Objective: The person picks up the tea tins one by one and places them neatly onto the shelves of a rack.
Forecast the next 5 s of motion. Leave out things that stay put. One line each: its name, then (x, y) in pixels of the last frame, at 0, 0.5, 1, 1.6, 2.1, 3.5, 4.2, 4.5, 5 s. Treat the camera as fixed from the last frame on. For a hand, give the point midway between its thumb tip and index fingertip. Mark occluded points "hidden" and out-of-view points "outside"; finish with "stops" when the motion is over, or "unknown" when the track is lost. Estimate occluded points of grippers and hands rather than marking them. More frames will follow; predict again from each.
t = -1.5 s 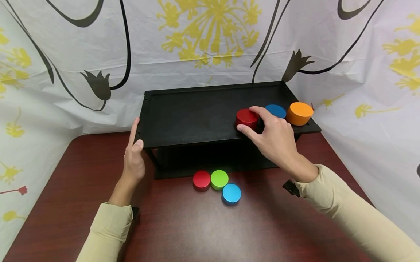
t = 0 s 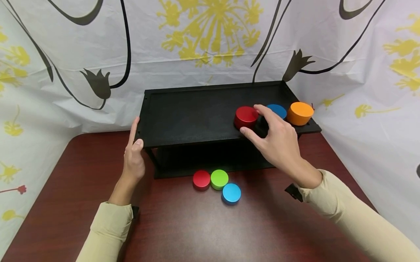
right hand: (252, 118) (257, 133) (256, 149) (247, 165) (237, 180) (232, 190) (232, 191) (232, 190) (229, 186)

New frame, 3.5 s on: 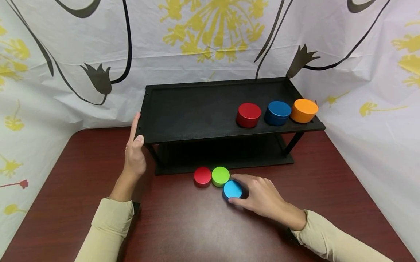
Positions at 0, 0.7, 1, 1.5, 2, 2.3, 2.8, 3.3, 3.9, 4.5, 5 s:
round light blue tea tin: (233, 191) (234, 191) (233, 189) (231, 185) (228, 177) (229, 167) (228, 158) (227, 143) (223, 131) (217, 121) (214, 119)
right hand: (234, 188) (234, 189) (233, 188) (231, 184) (227, 175) (228, 166) (227, 156) (226, 140) (223, 129) (217, 118) (213, 116)

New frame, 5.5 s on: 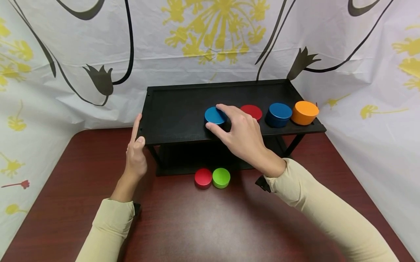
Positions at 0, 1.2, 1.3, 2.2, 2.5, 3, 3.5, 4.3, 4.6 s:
right hand: (216, 115) (218, 115) (218, 116) (221, 117) (224, 116) (228, 135) (223, 153) (223, 167) (224, 171)

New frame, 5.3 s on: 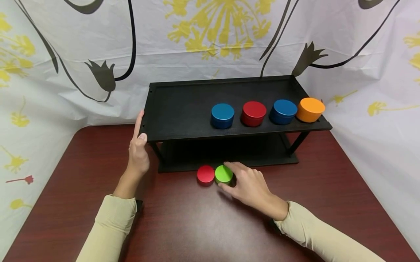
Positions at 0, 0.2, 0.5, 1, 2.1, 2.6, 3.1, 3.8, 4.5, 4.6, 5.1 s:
round lime green tea tin: (224, 175) (223, 175) (224, 175) (224, 176) (221, 171) (217, 170) (210, 166) (202, 158) (196, 142) (195, 139) (195, 126)
right hand: (225, 174) (225, 174) (225, 174) (225, 175) (223, 170) (218, 169) (212, 166) (204, 157) (197, 142) (197, 141) (197, 126)

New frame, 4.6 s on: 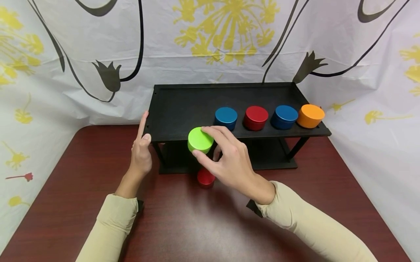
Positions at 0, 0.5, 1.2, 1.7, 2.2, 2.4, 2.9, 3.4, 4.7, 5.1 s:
round lime green tea tin: (201, 140) (201, 127) (195, 122) stops
right hand: (202, 142) (202, 127) (196, 121) (195, 119) (195, 119) (195, 119) (196, 119) (199, 118) (210, 164) (211, 169)

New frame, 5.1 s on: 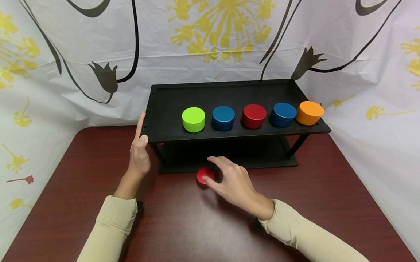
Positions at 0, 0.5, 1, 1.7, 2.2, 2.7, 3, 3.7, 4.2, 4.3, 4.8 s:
round red tea tin: (205, 177) (205, 177) (205, 177) (206, 177) (204, 178) (199, 174) (196, 172) (189, 167) (181, 162) (181, 160) (176, 157)
right hand: (209, 168) (208, 172) (207, 174) (208, 176) (206, 177) (201, 175) (198, 174) (191, 168) (182, 163) (182, 162) (177, 158)

